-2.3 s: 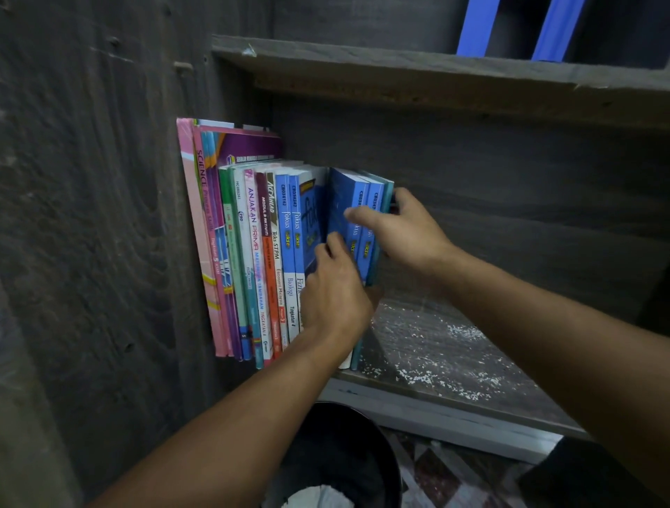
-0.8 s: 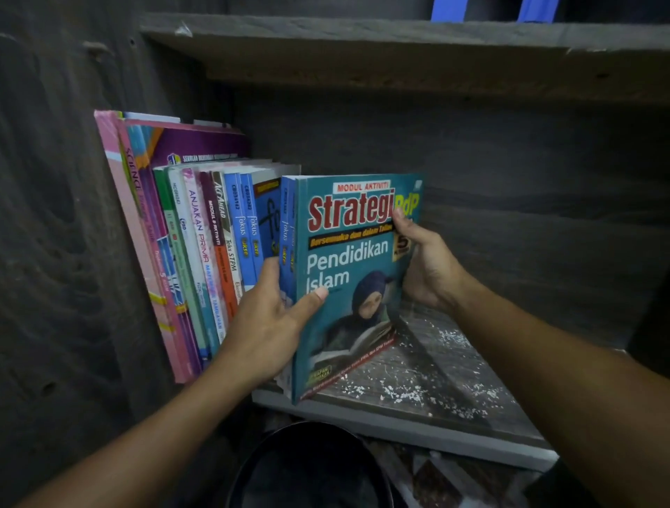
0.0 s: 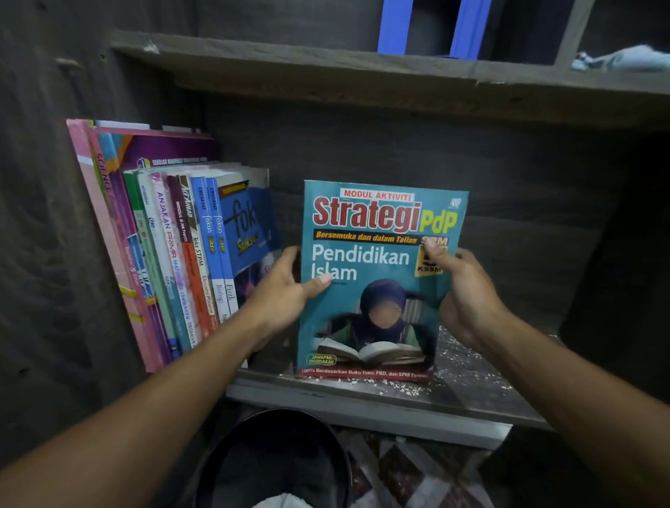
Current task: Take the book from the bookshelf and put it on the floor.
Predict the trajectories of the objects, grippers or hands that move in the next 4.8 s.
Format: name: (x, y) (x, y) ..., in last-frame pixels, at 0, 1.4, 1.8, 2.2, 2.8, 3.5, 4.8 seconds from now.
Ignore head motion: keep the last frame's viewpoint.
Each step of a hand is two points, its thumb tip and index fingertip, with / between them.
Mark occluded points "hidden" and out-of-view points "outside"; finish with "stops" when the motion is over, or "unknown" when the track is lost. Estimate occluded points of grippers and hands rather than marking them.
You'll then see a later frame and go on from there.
teal Strategi book bundle: (377, 281) (474, 403) outside outside outside outside outside
left hand: (329, 274)/(320, 249) (377, 355)/(372, 305) outside/(431, 464) outside outside outside outside/(469, 412)
right hand: (423, 245)/(424, 247) (520, 375)/(513, 334) outside outside outside outside outside/(562, 446)

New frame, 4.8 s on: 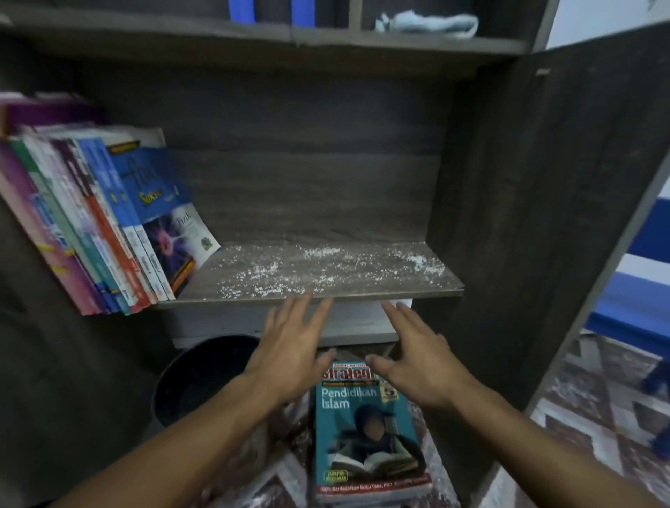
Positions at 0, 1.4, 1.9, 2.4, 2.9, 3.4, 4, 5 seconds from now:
blue Fokus Fizik book bundle: (152, 215) (152, 215) (156, 210) (170, 210) (177, 206) (190, 223) (194, 223) (267, 203)
left hand: (337, 345)/(329, 286) (133, 247)/(98, 203) (145, 230)/(108, 186) (166, 220)/(121, 172) (167, 210)/(124, 176) (158, 220)/(131, 204) (153, 218)/(126, 203) (205, 202)/(195, 171)
right hand: (363, 352)/(385, 293) (74, 159)/(70, 123) (82, 148)/(83, 131) (107, 145)/(102, 126) (162, 154)/(156, 142) (200, 208)/(184, 194) (206, 200)/(193, 191) (285, 192)/(282, 168)

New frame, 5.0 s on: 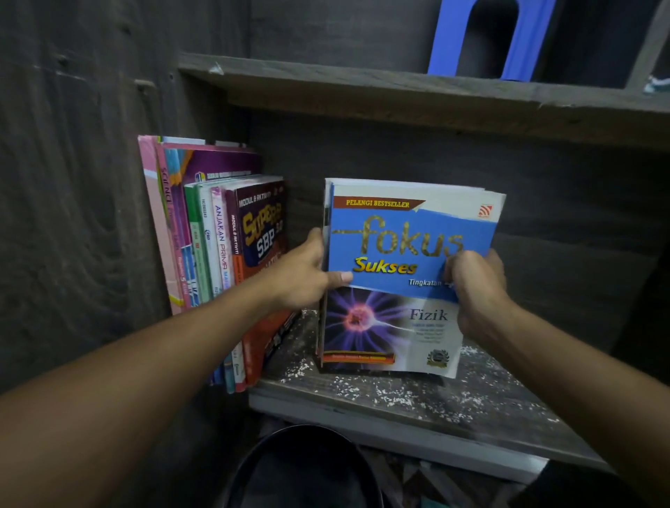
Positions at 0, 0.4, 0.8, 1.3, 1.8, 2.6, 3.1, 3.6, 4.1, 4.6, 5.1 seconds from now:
blue Fokus Fizik book bundle: (403, 278) (416, 295) (414, 295) (411, 290) (438, 304) outside outside outside outside outside outside
left hand: (349, 275)/(342, 234) (363, 285)/(358, 250) (362, 302)/(340, 251) (357, 300)/(343, 258) (383, 295)/(370, 250) outside/(503, 479) outside outside outside outside outside
right hand: (449, 277)/(449, 247) (456, 300)/(462, 273) (453, 325)/(459, 283) (451, 316)/(461, 278) (489, 318)/(495, 281) outside outside outside outside outside outside

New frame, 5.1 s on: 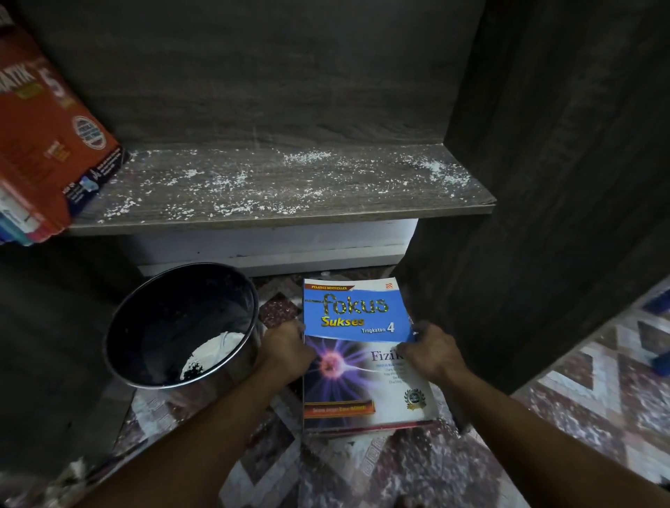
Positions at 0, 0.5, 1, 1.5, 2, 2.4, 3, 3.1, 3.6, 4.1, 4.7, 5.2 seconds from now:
blue Fokus Fizik book bundle: (363, 353) (358, 293) stops
orange Superb Matematik book bundle: (50, 136) (50, 136) (50, 136) (50, 136) (50, 136) (50, 136) outside outside outside outside (55, 106) (73, 108)
left hand: (309, 349)/(308, 332) (342, 343)/(335, 285) (326, 278)/(314, 174) (59, 101)/outside outside outside outside outside outside outside outside outside
right hand: (401, 345)/(409, 329) (388, 339)/(393, 306) (371, 283)/(416, 191) (112, 101)/outside outside outside outside outside outside (12, 37)/outside (82, 82)/(58, 39) (102, 84)/(66, 59)

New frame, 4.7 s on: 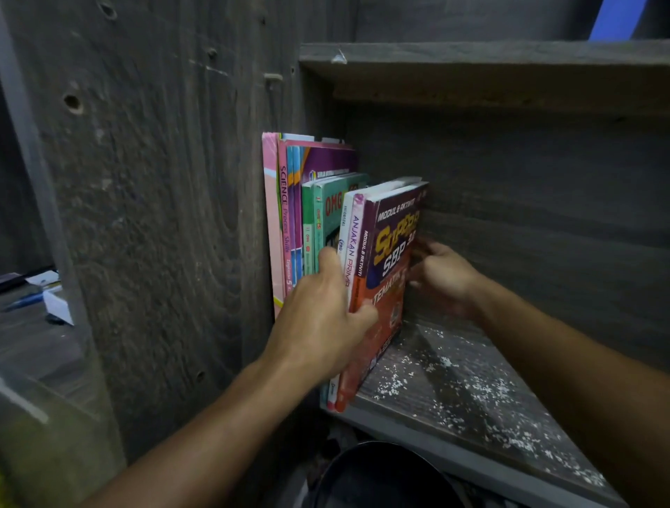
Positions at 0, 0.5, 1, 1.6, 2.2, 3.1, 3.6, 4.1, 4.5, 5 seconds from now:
orange Superb Matematik book bundle: (377, 288) (390, 293) (422, 293) (474, 302) (472, 301) outside outside outside outside outside
left hand: (375, 291)/(348, 271) (367, 297)/(343, 278) (374, 292)/(363, 272) (409, 285)/(401, 248) (400, 300)/(390, 253) outside outside outside outside outside
right hand: (407, 278)/(396, 244) (427, 287)/(409, 264) (468, 298)/(453, 267) (524, 316)/(534, 285) (527, 328)/(532, 301) outside outside outside outside outside

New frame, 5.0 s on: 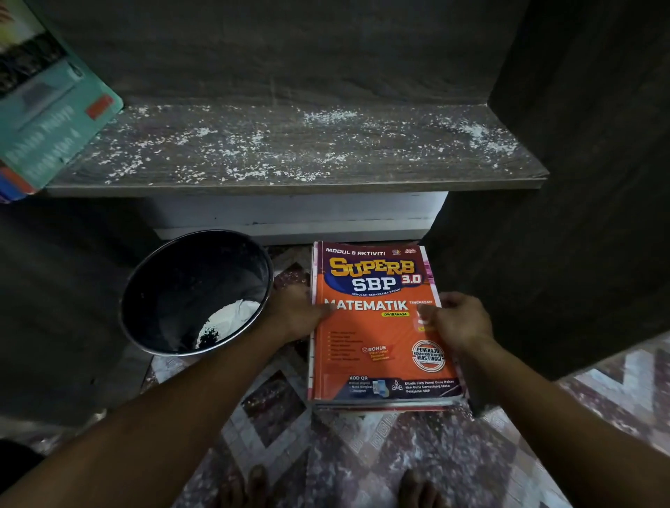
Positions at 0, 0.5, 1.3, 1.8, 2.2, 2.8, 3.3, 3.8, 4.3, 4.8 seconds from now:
orange Superb Matematik book bundle: (381, 322) (380, 323) (349, 249) stops
green OMG book bundle: (47, 105) (47, 105) (47, 105) (47, 105) (47, 105) (10, 57) (29, 55) (57, 39) (86, 63) (76, 73)
left hand: (333, 304)/(331, 301) (328, 314)/(322, 282) (293, 176)/(262, 35) outside outside outside outside outside outside outside
right hand: (416, 303)/(423, 298) (409, 322)/(418, 301) (339, 221)/(389, 56) outside outside outside outside outside (12, 12)/outside outside

